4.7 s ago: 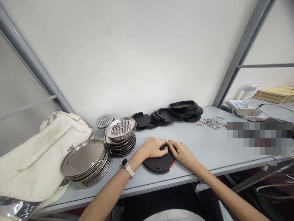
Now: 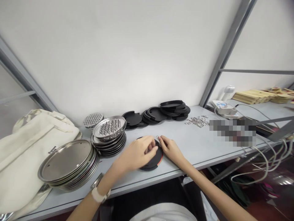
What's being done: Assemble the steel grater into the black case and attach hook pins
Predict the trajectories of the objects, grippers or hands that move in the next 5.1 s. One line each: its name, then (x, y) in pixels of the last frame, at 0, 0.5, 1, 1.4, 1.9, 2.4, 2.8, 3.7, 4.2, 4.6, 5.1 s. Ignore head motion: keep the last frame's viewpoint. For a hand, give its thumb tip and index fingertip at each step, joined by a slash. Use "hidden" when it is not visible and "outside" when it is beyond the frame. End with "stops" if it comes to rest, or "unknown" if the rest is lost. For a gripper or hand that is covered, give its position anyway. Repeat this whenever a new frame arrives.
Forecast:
left hand: (158, 149)/(155, 150) (155, 146)/(151, 146) (155, 147)/(152, 144) (155, 147)/(154, 144) (154, 147)/(154, 145) (155, 148)/(157, 141) (156, 147)/(157, 140) (155, 147)/(156, 138) (155, 146)/(155, 138) (155, 146)/(156, 139) (155, 146)/(156, 143)
right hand: (159, 138)/(161, 146) (158, 140)/(159, 145) (158, 141)/(158, 147) (158, 141)/(158, 148) (158, 142)/(159, 148) (157, 141)/(157, 146) (158, 142)/(158, 147) (157, 141)/(161, 148) (156, 140)/(156, 146) (156, 141)/(154, 145) (157, 143)/(158, 147)

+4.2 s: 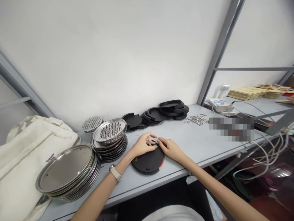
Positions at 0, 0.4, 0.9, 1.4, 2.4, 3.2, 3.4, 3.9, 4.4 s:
left hand: (157, 147)/(157, 138) (157, 147)/(158, 140) (157, 147)/(158, 143) (157, 141)/(160, 142) (157, 141)/(158, 142) (155, 144)/(156, 143) (155, 146)/(153, 148) (158, 150)/(153, 149) (157, 149)/(154, 148)
right hand: (158, 141)/(159, 147) (158, 141)/(157, 146) (160, 144)/(160, 148) (159, 142)/(160, 147) (159, 146)/(160, 150) (160, 147)/(163, 151) (160, 146)/(164, 151) (160, 147)/(165, 152) (160, 145)/(162, 151)

